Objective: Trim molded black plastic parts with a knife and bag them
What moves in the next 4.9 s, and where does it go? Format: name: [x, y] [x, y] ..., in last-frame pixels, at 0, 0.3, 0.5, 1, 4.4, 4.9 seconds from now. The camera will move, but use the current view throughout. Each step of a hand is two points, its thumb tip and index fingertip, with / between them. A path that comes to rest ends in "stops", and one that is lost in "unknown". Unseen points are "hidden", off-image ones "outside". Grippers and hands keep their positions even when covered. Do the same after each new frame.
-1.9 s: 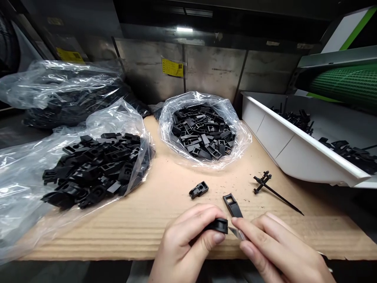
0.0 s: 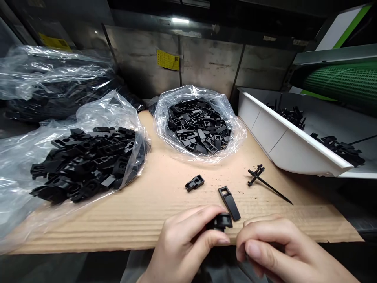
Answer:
white-handled craft knife: [242, 221] [240, 222] [236, 231] [232, 235] hidden hidden
black rounded plastic clip: [221, 222] [216, 227] [221, 237] [225, 241] [213, 208] [214, 209]
left hand: [219, 229]/[229, 216] [208, 212]/[225, 225] [216, 213]/[224, 238] [219, 217]/[224, 244] [208, 223]/[219, 194] [209, 223]/[221, 193]
right hand: [242, 252]/[240, 275] [251, 233]/[236, 223] [256, 235]/[242, 236] [244, 235]/[240, 245] unknown

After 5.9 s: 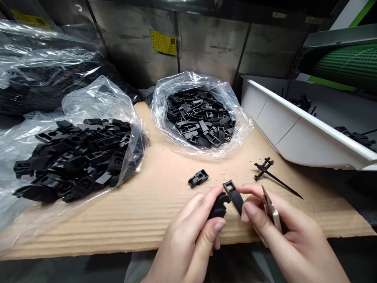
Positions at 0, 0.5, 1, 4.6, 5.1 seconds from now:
white-handled craft knife: [273, 215] [266, 214] [246, 226] hidden hidden
black rounded plastic clip: [198, 178] [198, 178] [198, 178] [210, 217] [219, 218]
left hand: [218, 221]/[227, 188] [213, 217]/[230, 192] [215, 217]/[232, 194] [212, 220]/[220, 209] [221, 221]/[238, 213]
right hand: [252, 210]/[240, 195] [241, 214]/[230, 187] [237, 230]/[227, 237] unknown

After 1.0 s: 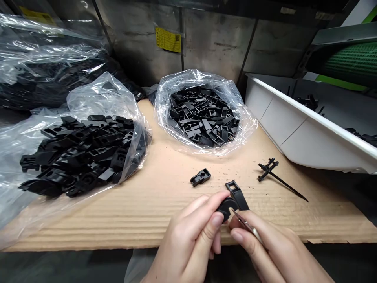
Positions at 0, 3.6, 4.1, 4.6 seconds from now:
black rounded plastic clip: [200, 178] [212, 217] [221, 218] [222, 222]
left hand: [217, 217]/[235, 195] [214, 222]/[222, 209] [223, 221]/[241, 215] [218, 223]/[240, 218]

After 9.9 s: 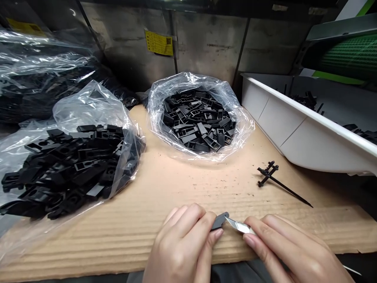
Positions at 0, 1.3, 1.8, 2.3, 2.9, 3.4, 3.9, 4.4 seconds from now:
white-handled craft knife: hidden [254, 223] [269, 270] [266, 259] [276, 250] [283, 229] [258, 239] [257, 238]
long black plastic lever with square hole: [219, 222] [214, 233] [207, 243] [221, 245] [225, 236] [231, 240] [230, 236] [232, 235]
left hand: [210, 231]/[222, 230] [215, 239]/[223, 224] [237, 252]/[237, 230] [218, 236]/[243, 256] [223, 230]/[232, 214] [218, 234]/[236, 236] [226, 240]/[235, 235] [228, 235]/[239, 237]

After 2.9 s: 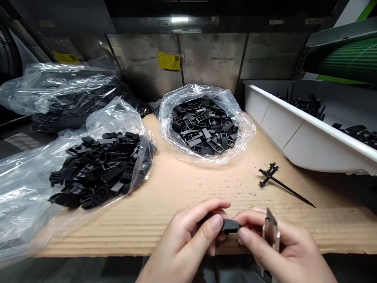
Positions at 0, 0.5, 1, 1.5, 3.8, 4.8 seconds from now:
white-handled craft knife: [271, 238] [280, 222] [259, 233] [257, 233] [229, 215] [292, 213]
long black plastic lever with square hole: [226, 226] [232, 230] [232, 229] [234, 228] [211, 212] [207, 196]
left hand: [224, 220]/[233, 208] [220, 224]/[236, 227] [228, 232]/[237, 228] [230, 227]/[240, 231] [204, 205]/[213, 208] [216, 199]/[222, 196]
right hand: [239, 233]/[233, 237] [282, 237]/[265, 214] [268, 238]/[258, 240] [267, 235]/[255, 235] [252, 224]/[232, 214] [270, 220]/[267, 231]

